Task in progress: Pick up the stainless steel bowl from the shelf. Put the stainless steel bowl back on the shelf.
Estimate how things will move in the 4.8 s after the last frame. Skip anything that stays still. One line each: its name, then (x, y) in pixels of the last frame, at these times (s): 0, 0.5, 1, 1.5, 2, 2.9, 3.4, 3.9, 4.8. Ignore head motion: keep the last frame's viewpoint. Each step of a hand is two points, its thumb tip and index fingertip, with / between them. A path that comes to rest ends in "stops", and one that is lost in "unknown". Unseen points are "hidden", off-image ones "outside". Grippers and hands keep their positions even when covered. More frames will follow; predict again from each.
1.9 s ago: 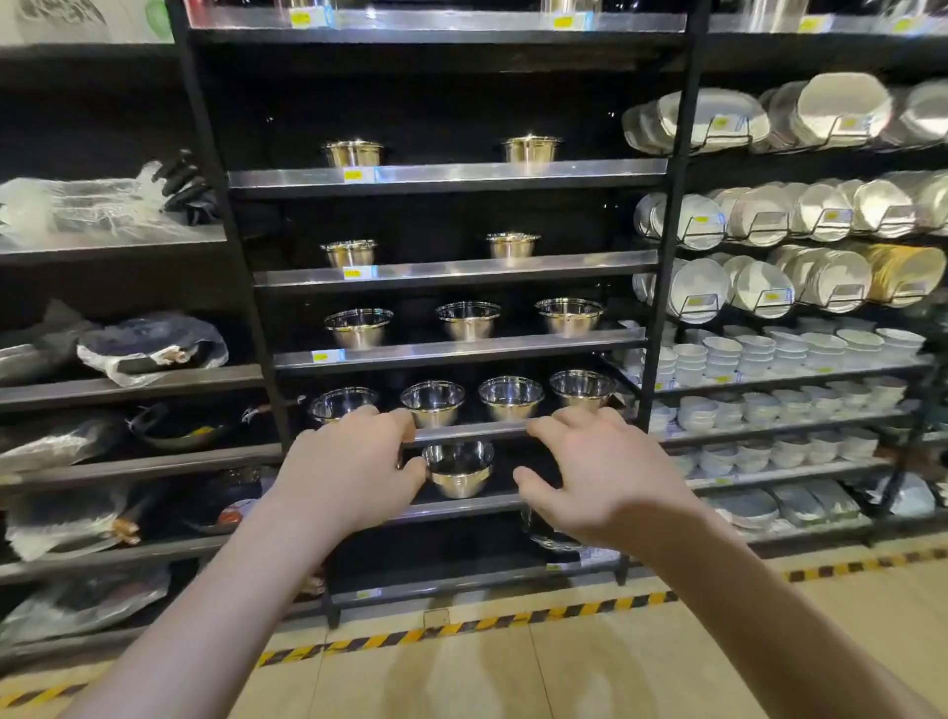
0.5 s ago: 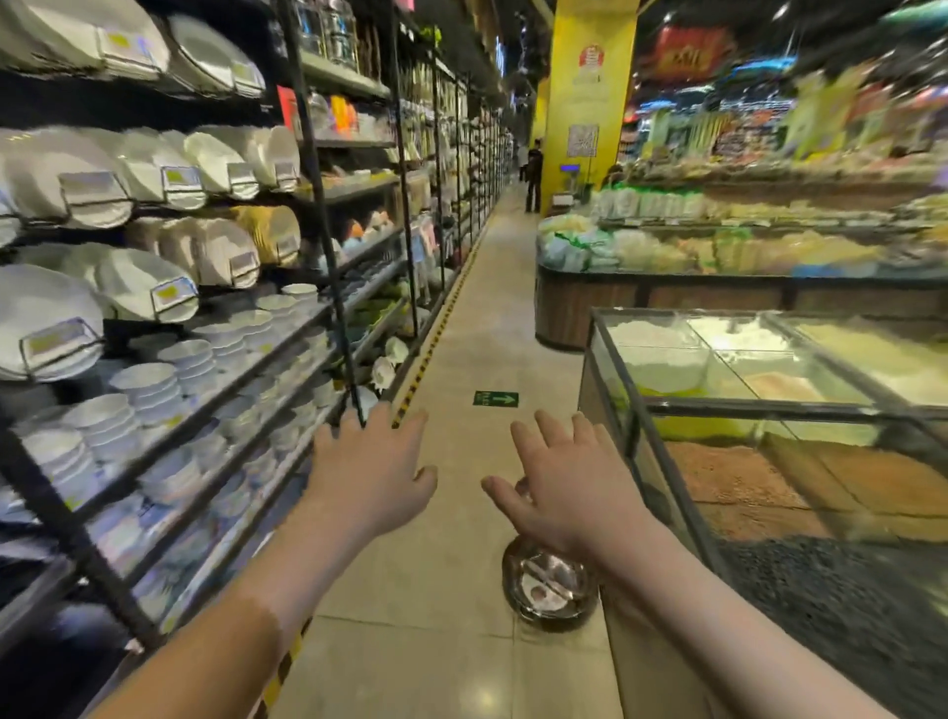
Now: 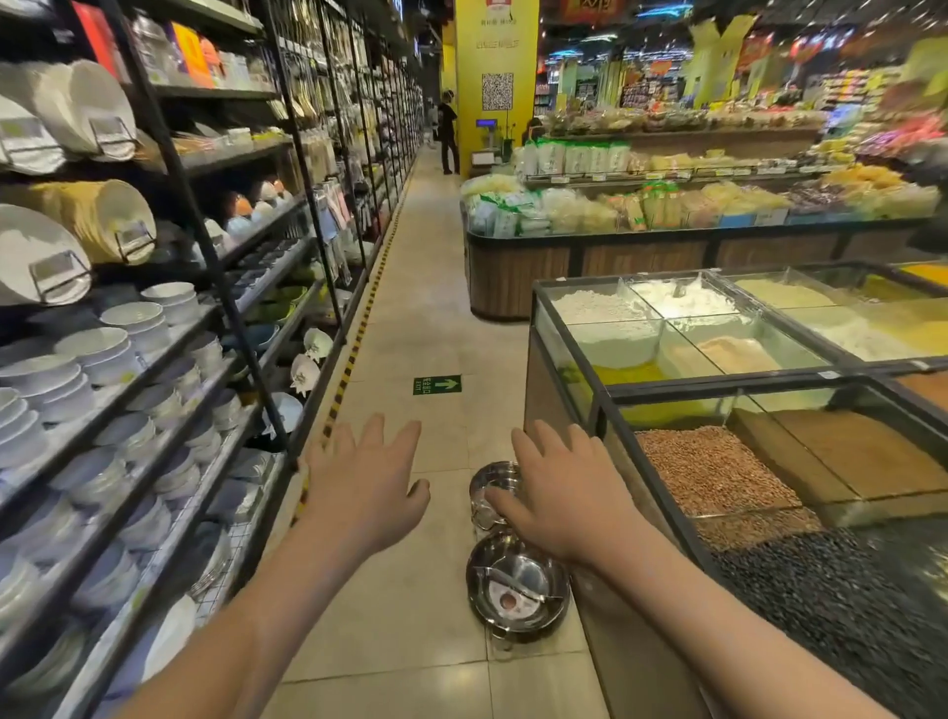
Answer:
divided stainless steel basin: (517, 584) (517, 584) (517, 584) (517, 584) (512, 590) (491, 582) (478, 493) (495, 448) (377, 468)
left hand: (429, 470)/(416, 410) (462, 396)/(456, 369) (484, 447)/(475, 437) (487, 583)/(486, 574) (481, 621)/(477, 608) (459, 570)/(444, 540) (436, 459)/(424, 435) (448, 388)/(431, 365) (307, 443)/(277, 433)
right hand: (487, 486)/(517, 434) (487, 399)/(512, 377) (505, 443)/(525, 443) (502, 582)/(516, 578) (490, 648)/(500, 637) (517, 552)/(533, 531) (516, 453)/(537, 437) (540, 385)/(567, 368) (389, 390)/(386, 376)

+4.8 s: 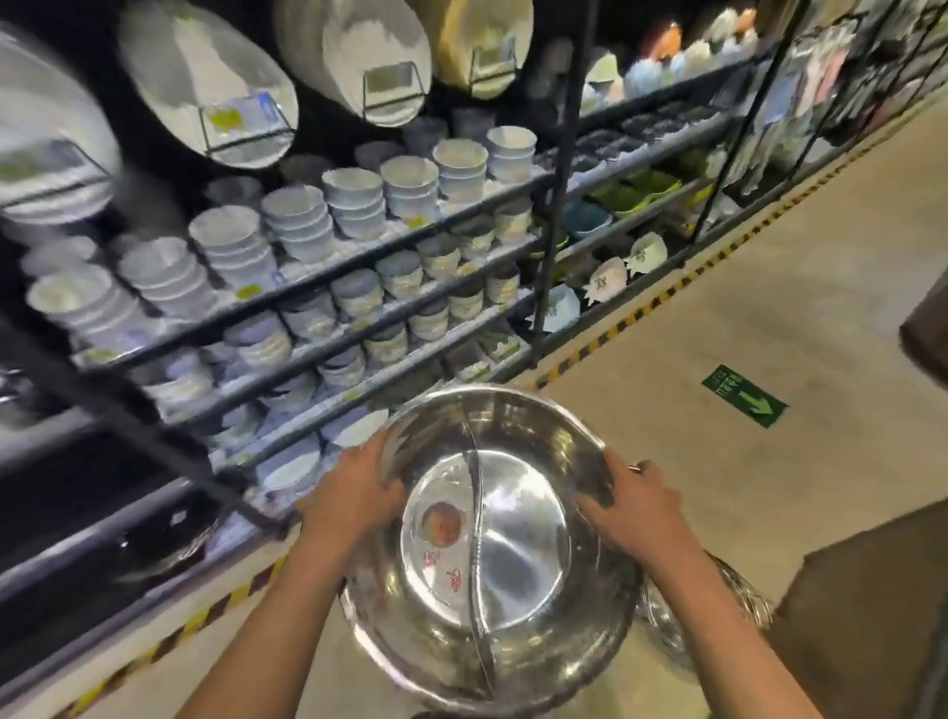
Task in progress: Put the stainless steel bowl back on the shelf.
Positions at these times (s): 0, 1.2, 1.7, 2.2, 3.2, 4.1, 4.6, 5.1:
divided stainless steel basin: (489, 546) outside outside outside outside outside outside outside
left hand: (400, 482)/(397, 430) outside outside unknown
right hand: (571, 486)/(597, 447) outside outside outside outside outside outside outside

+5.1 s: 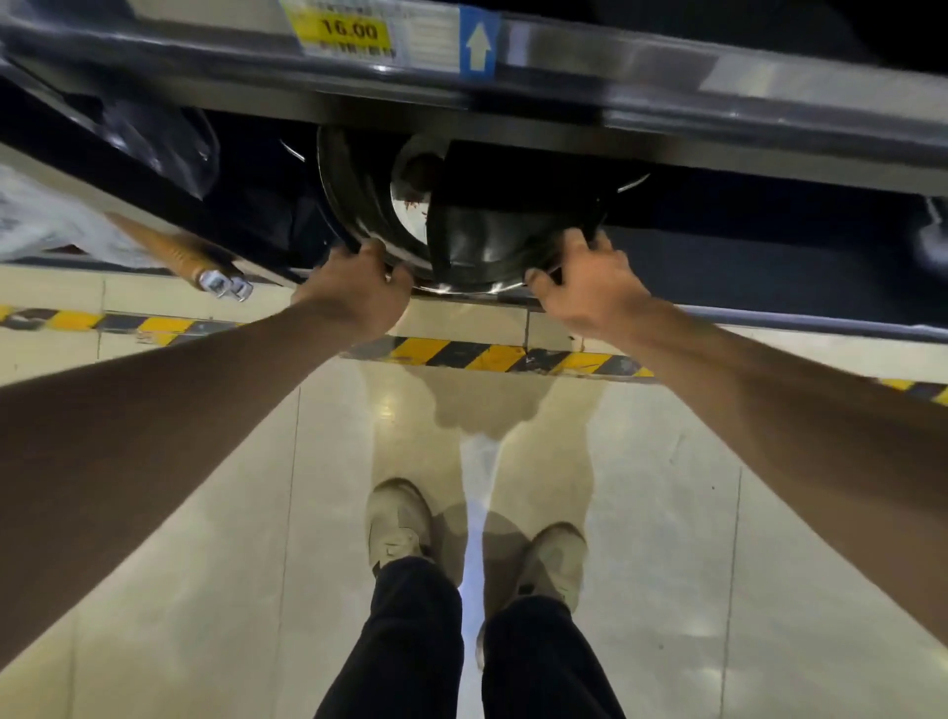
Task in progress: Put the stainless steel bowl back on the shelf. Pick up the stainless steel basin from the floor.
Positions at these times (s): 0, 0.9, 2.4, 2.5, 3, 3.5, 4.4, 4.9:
divided stainless steel basin: (462, 208) (532, 230) stops

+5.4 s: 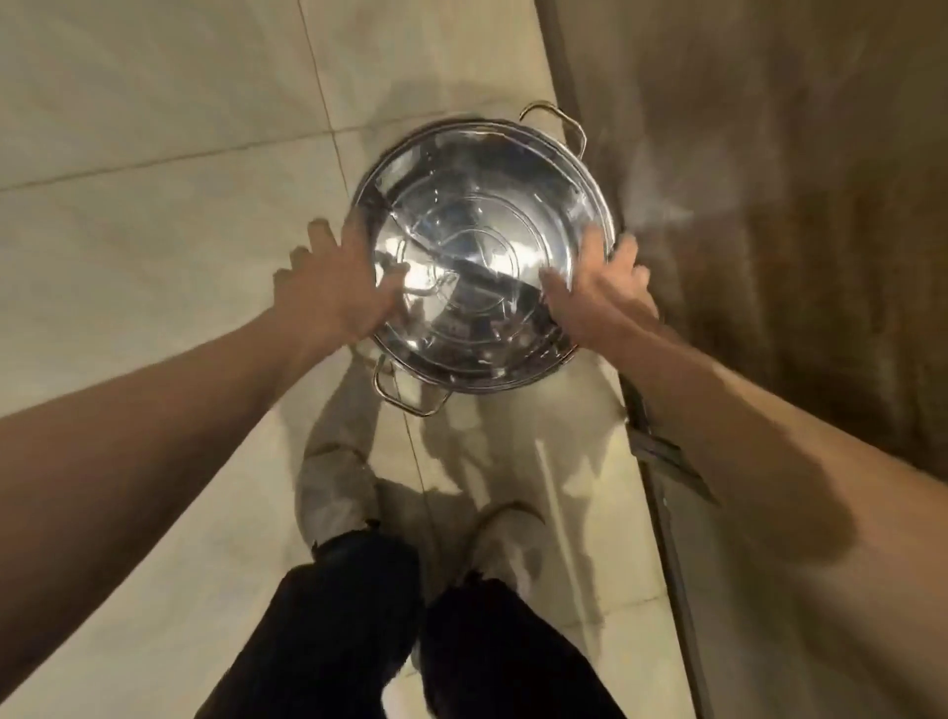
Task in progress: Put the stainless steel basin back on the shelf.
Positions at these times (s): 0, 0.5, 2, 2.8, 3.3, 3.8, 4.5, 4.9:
stainless steel basin with glass lid: (480, 255) (463, 271) hidden hidden hidden hidden hidden hidden
left hand: (398, 252)/(352, 211) (380, 247)/(342, 215) unknown
right hand: (547, 258)/(592, 218) (521, 256)/(573, 225) unknown

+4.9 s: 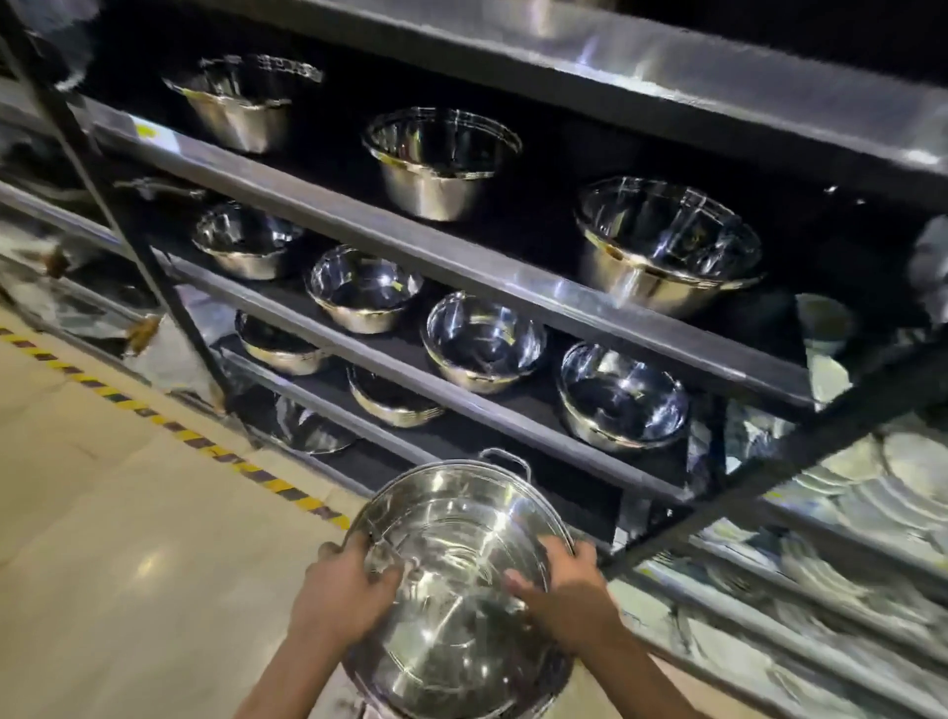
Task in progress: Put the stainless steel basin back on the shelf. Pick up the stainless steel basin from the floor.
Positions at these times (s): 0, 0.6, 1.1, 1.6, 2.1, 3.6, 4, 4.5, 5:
stainless steel basin with glass lid: (458, 590) (522, 550) (518, 515) (523, 485) (529, 478) hidden (409, 452) hidden hidden
left hand: (397, 559)/(372, 542) (489, 507)/(468, 484) (493, 482)/(478, 464) (512, 458)/(497, 450) (501, 502)/(491, 463) (422, 408)/(398, 388) (132, 450)/(107, 439) outside outside
right hand: (505, 571)/(535, 546) (561, 559)/(589, 569) (552, 524)/(577, 529) (557, 494)/(578, 501) (529, 508)/(579, 493) (450, 433)/(474, 405) (186, 448)/(219, 403) outside outside

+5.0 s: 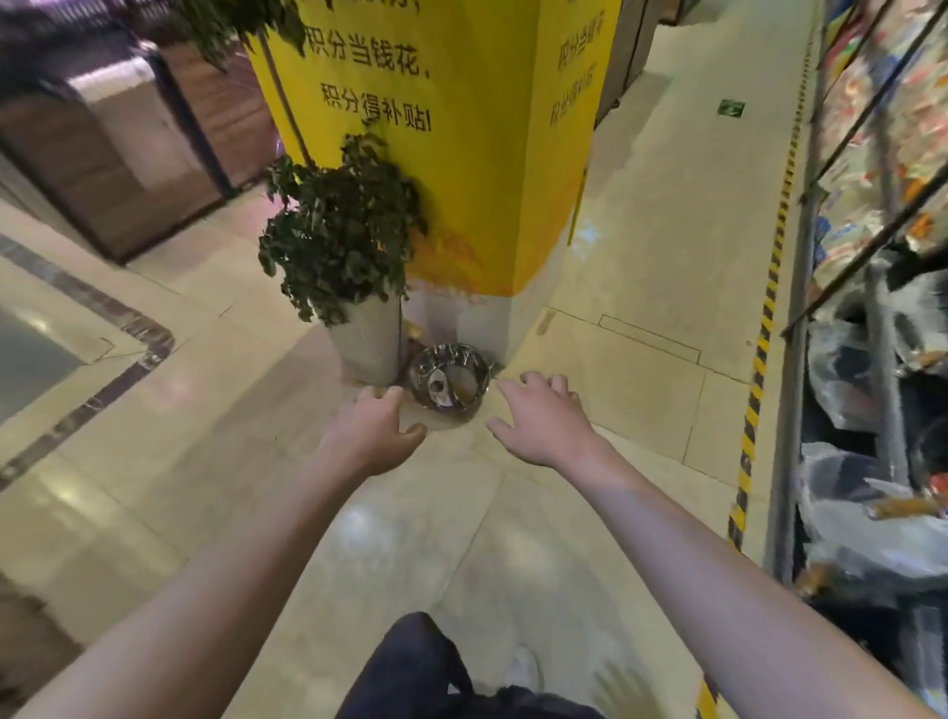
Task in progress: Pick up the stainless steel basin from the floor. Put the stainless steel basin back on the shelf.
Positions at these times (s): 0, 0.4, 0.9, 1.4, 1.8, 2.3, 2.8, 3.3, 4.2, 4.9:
divided stainless steel basin: (449, 379) (449, 379) (449, 379) (449, 379) (449, 379) (444, 379) (450, 345) (467, 221) (553, 286) (593, 610)
left hand: (425, 425)/(398, 402) (360, 354)/(343, 342) (361, 293)/(349, 290) (410, 282)/(398, 273) (423, 360)/(418, 352) (426, 371)/(420, 366) (428, 334)/(416, 326) (440, 186)/(429, 191) (561, 223)/(581, 221) (671, 560)/(705, 552)
right hand: (492, 417)/(505, 393) (426, 354)/(437, 337) (438, 297)/(447, 286) (445, 284)/(457, 276) (446, 370)/(450, 360) (464, 373)/(473, 369) (475, 335)/(486, 326) (504, 209)/(523, 198) (567, 296)/(609, 315) (574, 706)/outside

